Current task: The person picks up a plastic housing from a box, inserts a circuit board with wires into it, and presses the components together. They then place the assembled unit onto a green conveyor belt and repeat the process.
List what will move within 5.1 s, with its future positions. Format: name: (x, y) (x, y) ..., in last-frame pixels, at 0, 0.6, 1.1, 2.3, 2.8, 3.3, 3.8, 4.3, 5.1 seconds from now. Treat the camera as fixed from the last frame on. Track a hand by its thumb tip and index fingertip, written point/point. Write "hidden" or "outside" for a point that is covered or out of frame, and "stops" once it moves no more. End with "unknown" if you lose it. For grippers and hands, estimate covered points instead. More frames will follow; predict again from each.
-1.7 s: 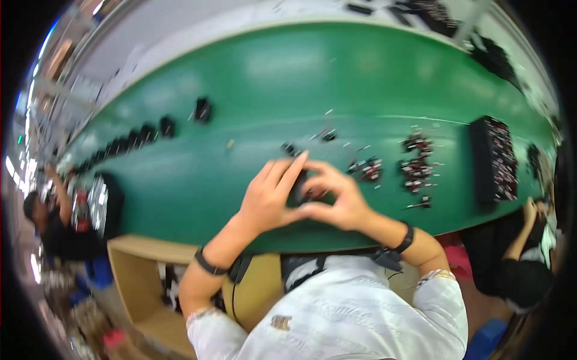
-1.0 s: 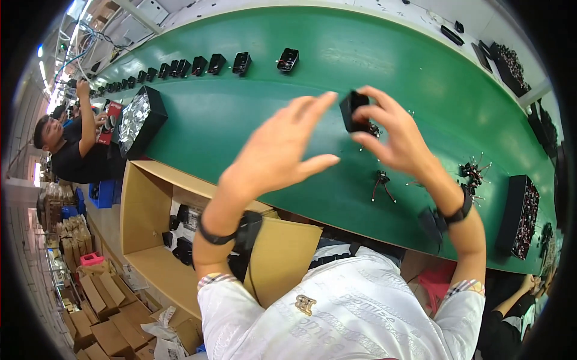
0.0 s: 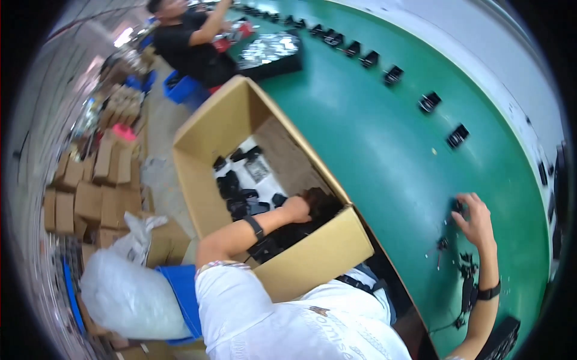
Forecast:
black plastic housing: hidden (285, 174) (344, 97) (452, 192) (454, 182) (456, 199) (451, 190) (465, 198) (466, 200)
small circuit board with wires: hidden hidden hidden hidden (471, 212) (474, 202) (482, 202) (477, 210) (469, 207)
left hand: (309, 218)/(313, 198) (292, 184)/(276, 179) (349, 111)/(343, 91) (450, 205)/(448, 200) (458, 193)/(453, 189) (469, 201)/(460, 201) (465, 192)/(467, 186) (463, 219)/(477, 189) (459, 223)/(480, 175)
right hand: (456, 216)/(461, 200) (459, 205)/(458, 200) (452, 222)/(451, 213) (451, 212)/(455, 201) (462, 206)/(465, 203) (473, 200)/(474, 200) (484, 203)/(485, 204) (479, 210)/(481, 213) (473, 211)/(478, 209)

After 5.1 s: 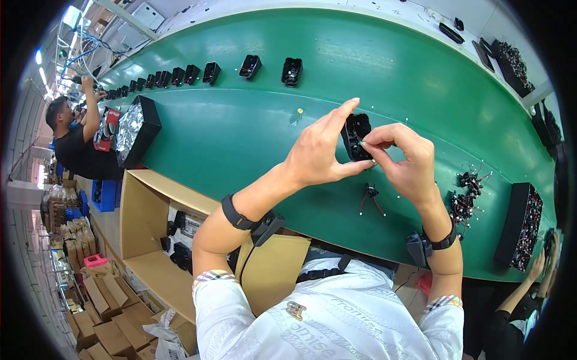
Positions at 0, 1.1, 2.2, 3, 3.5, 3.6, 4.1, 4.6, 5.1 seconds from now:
black plastic housing: (357, 137) (338, 137) (368, 143) (317, 77) (312, 79) (313, 79) (306, 78) (298, 76) (298, 76)
black plastic housing: (177, 222) (177, 222) (177, 222) (177, 222) (177, 222) (177, 222) (177, 222) (182, 218) (186, 215)
left hand: (367, 165)/(355, 100) (332, 169)/(324, 111) (364, 170)/(347, 122) (344, 118)/(323, 71) (349, 121)/(341, 93) (351, 121)/(344, 93) (292, 111)/(282, 93) (168, 212)/(162, 209) (194, 222)/(186, 217)
right hand: (371, 144)/(374, 140) (341, 164)/(340, 156) (382, 133)/(371, 125) (339, 90)/(342, 73) (331, 83)/(325, 70) (332, 82)/(326, 67) (391, 177)/(384, 155) (421, 191)/(417, 174) (405, 203)/(398, 178)

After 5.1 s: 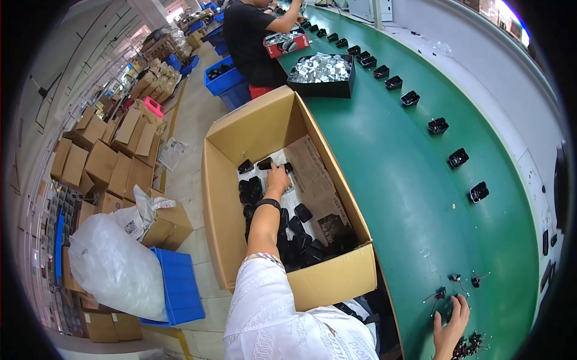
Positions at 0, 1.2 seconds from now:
black plastic housing: (286, 168) (478, 213)
left hand: (285, 179)/(282, 168) (470, 222)/(476, 204)
right hand: (441, 318)/(455, 300) (458, 307)/(462, 306)

